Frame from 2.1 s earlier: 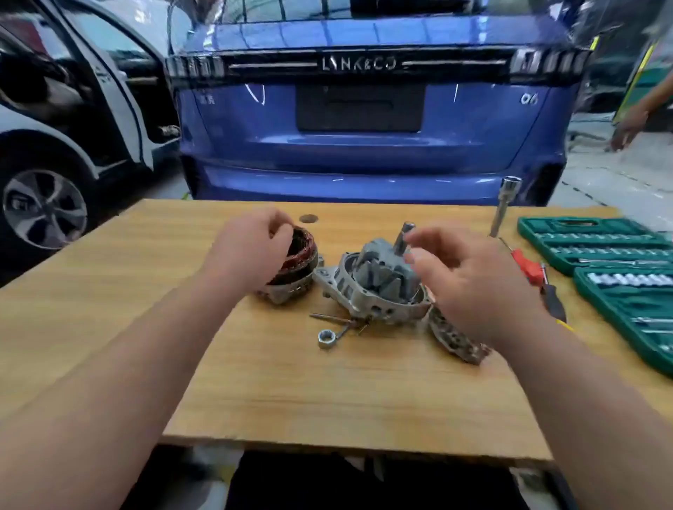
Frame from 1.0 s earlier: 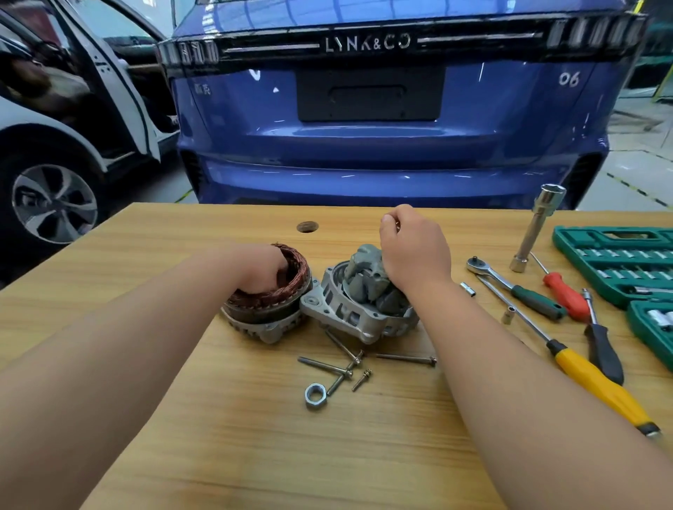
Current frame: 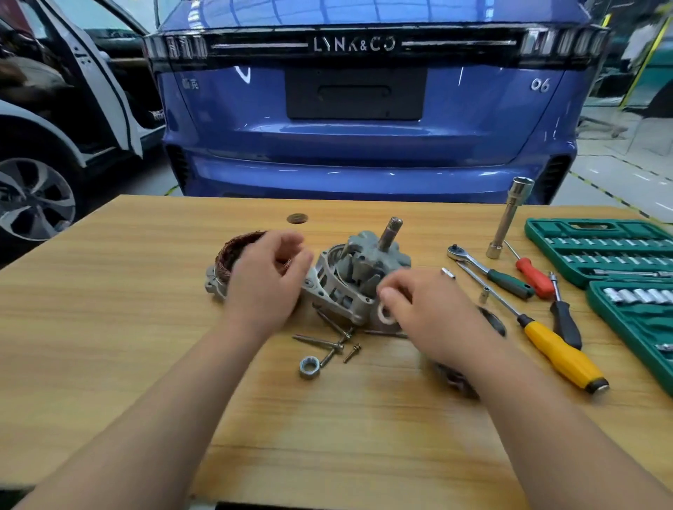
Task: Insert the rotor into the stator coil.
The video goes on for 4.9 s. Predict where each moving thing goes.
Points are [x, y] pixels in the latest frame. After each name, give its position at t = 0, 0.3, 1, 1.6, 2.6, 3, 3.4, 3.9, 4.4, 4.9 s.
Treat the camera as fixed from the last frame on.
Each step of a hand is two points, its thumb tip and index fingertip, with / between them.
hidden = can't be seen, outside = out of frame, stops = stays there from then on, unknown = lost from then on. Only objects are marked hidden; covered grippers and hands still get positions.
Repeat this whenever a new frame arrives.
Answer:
copper stator coil with silver end cover: [238, 263] [262, 278] [180, 303] [209, 296] [241, 262] stops
claw rotor in silver housing: [360, 273] [360, 273] [360, 273] [360, 273] [353, 286] [345, 284] [340, 271] [367, 276] stops
dark round washer: [387, 312] [393, 342] [398, 348] stops
black pulley: [492, 322] [492, 322] [492, 322] [492, 322] [492, 322] [492, 322] [492, 322] [482, 319] [504, 315] [512, 310]
curved metal rectifier: [456, 380] [456, 380] [456, 380] [456, 380] [456, 380] [456, 380] [456, 380] [456, 380] [448, 361] [465, 371]
black voltage regulator: hidden hidden [454, 331] [454, 331] [454, 331] [454, 331] [454, 331] [454, 331] [446, 331] [466, 339]
left hand: [314, 254]/[308, 245] [278, 278]/[266, 288] [185, 230]/[193, 247] [213, 220]/[213, 251] [284, 283]/[263, 244] [296, 287]/[294, 249] [319, 298]/[308, 256] [422, 320]/[403, 247] [469, 391]/[439, 290] [485, 398]/[461, 300]
right hand: [380, 285]/[372, 294] [388, 307]/[384, 298] [152, 317]/[190, 233] [204, 306]/[216, 244] [381, 235]/[395, 226] [385, 234]/[379, 233] [373, 225]/[367, 226] [459, 317]/[459, 299] [484, 325]/[494, 287] [492, 318]/[498, 287]

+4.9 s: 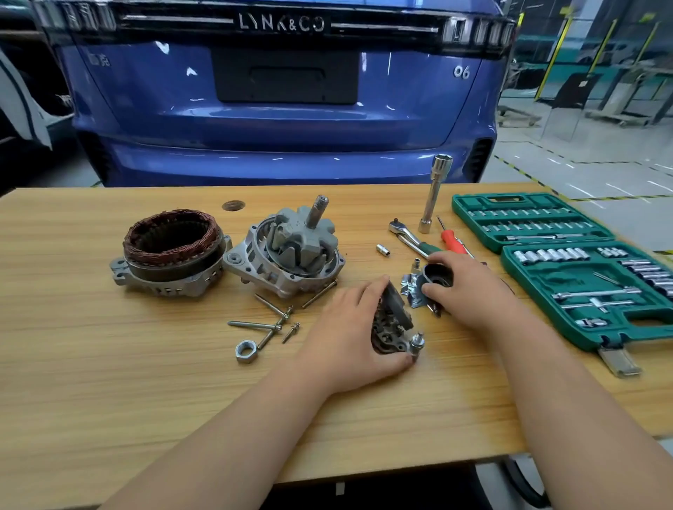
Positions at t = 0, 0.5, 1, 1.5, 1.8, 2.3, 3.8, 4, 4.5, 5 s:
copper stator coil with silver end cover: [173, 253] [173, 253] [173, 253] [173, 253] [173, 253] [173, 253] [162, 244] [163, 253] [163, 253] [163, 241]
claw rotor in silver housing: [291, 250] [291, 250] [291, 250] [291, 250] [291, 250] [295, 254] [285, 260] [285, 260] [288, 266] [272, 262]
dark round washer: [335, 322] [335, 322] [335, 322] [335, 322] [335, 322] [332, 319] [310, 207] [292, 212] [283, 216] [279, 230]
shiny metal fan plate: [416, 290] [435, 294] [348, 173] [320, 194] [316, 193] [299, 222] [257, 227] [257, 227] [248, 230] [244, 224]
black pulley: [439, 277] [463, 274] [453, 276] [447, 277] [443, 278] [436, 279] stops
black voltage regulator: [396, 305] [399, 291] stops
left hand: [413, 356]/[389, 269] [411, 275]/[397, 271] [324, 145]/[320, 154] [309, 175]/[301, 182] [309, 173]/[303, 180] [282, 209]/[285, 196] [211, 234]/[198, 241] [245, 198]/[249, 185] [254, 214]/[266, 195] [219, 240]/[203, 229]
right hand: [421, 285]/[425, 256] [443, 276]/[455, 257] [434, 280]/[445, 267] [325, 204]/[352, 164] [301, 187]/[324, 164] [320, 317]/[333, 290] [288, 217]/[302, 194] [280, 229]/[279, 198] [270, 233]/[277, 204] [284, 231]/[290, 218]

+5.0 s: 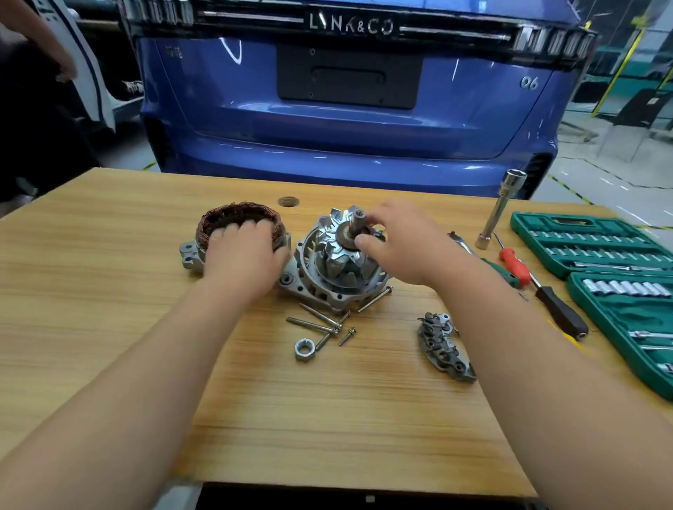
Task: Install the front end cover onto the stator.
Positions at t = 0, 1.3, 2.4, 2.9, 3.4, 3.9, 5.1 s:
copper stator coil with silver end cover: [238, 233] [392, 174] [424, 187] [395, 177] [433, 203] [441, 204] [376, 183]
claw rotor in silver housing: [339, 265] [339, 265] [350, 266] [353, 272] stops
left hand: [284, 236]/[269, 224] [355, 122]/[377, 141] [308, 221]/[330, 236] [375, 152]/[347, 131] [401, 156]/[410, 158] [408, 112]/[418, 144] [328, 104]/[354, 157]
right hand: [354, 236]/[358, 222] [438, 165]/[436, 149] [478, 195]/[496, 182] [450, 198]/[454, 182] [459, 195]/[424, 193] [468, 206]/[444, 193] [415, 163]/[390, 178]

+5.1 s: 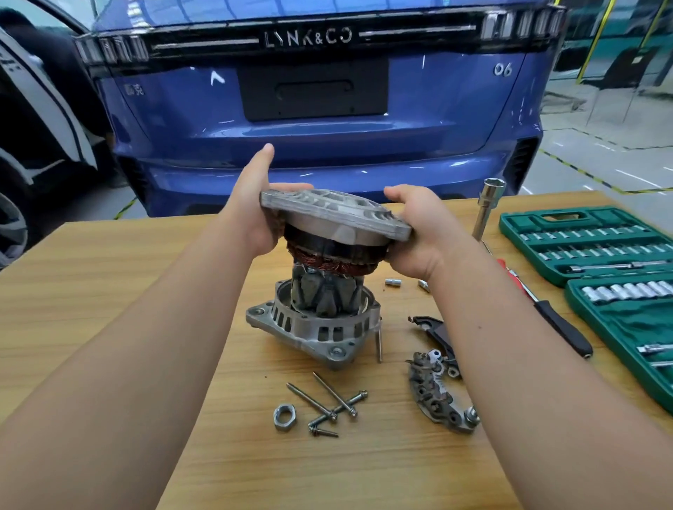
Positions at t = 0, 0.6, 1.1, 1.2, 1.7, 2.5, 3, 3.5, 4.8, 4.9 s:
copper stator coil with silver end cover: [334, 228] [332, 238] [310, 275] [303, 293] [312, 284] [330, 303] [319, 313] [318, 279] [312, 332] [318, 333]
left hand: [275, 145]/[315, 193] [279, 167]/[301, 209] [244, 228]/[275, 236] [233, 257]/[264, 249] outside [230, 279]/[288, 293] [252, 289]/[289, 295] [235, 275]/[273, 278] [247, 322]/[286, 306] [253, 322]/[292, 298]
right hand: [378, 194]/[355, 211] [372, 187]/[352, 218] [349, 234]/[336, 239] [350, 258]/[341, 239] [356, 271]/[353, 247] [380, 277]/[361, 252] [376, 289]/[372, 254] [378, 253]/[359, 221] [369, 307]/[357, 268] [369, 309]/[356, 271]

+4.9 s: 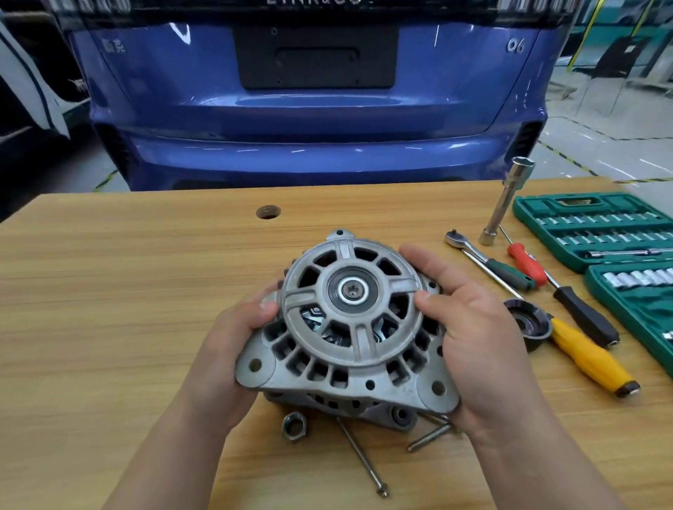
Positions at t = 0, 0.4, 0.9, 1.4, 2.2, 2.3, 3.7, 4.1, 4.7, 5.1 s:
copper stator coil with silver end cover: [349, 320] [345, 333] [351, 345] stops
left hand: [282, 307]/[321, 280] [271, 306]/[268, 272] [246, 371]/[244, 346] [195, 431]/[212, 423] [204, 437]/[220, 431] [206, 438]/[220, 434] outside outside outside [267, 503]/[204, 438]
right hand: [407, 294]/[397, 252] [408, 305]/[412, 255] outside outside outside outside outside outside outside [460, 482]/[457, 485]

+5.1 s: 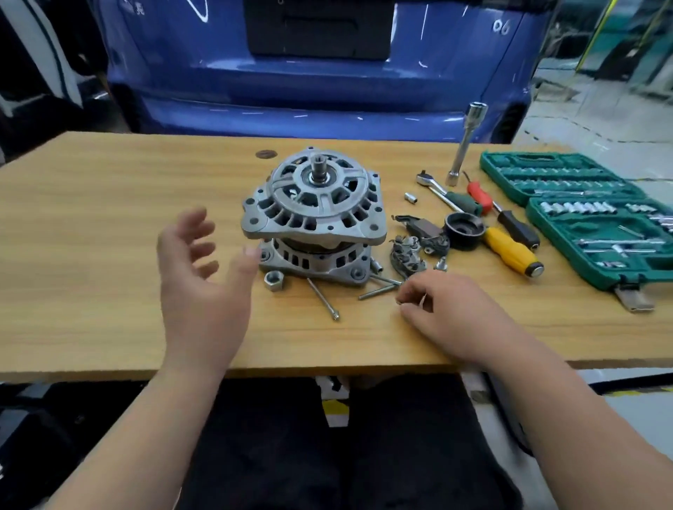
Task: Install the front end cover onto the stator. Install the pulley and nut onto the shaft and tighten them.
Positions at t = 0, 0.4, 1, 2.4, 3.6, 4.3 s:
copper stator coil with silver end cover: [317, 200] [319, 193] [320, 193] [309, 190] [309, 190] [341, 194]
black pulley: [464, 230] [464, 230] [461, 221] [326, 109] [323, 157] [321, 157]
silver hex nut: [274, 281] [274, 281] [274, 281] [276, 269] [322, 145] [321, 148]
left hand: [254, 244]/[216, 204] [266, 183]/[295, 184] [280, 209]/[284, 188] [295, 270]/[262, 242] [324, 152]/[335, 128] [331, 180]/[310, 140]
right hand: [395, 299]/[392, 299] [414, 191]/[416, 179] [454, 229]/[452, 191] [311, 128]/[334, 92] [326, 144]/[312, 134] [322, 136]/[312, 143]

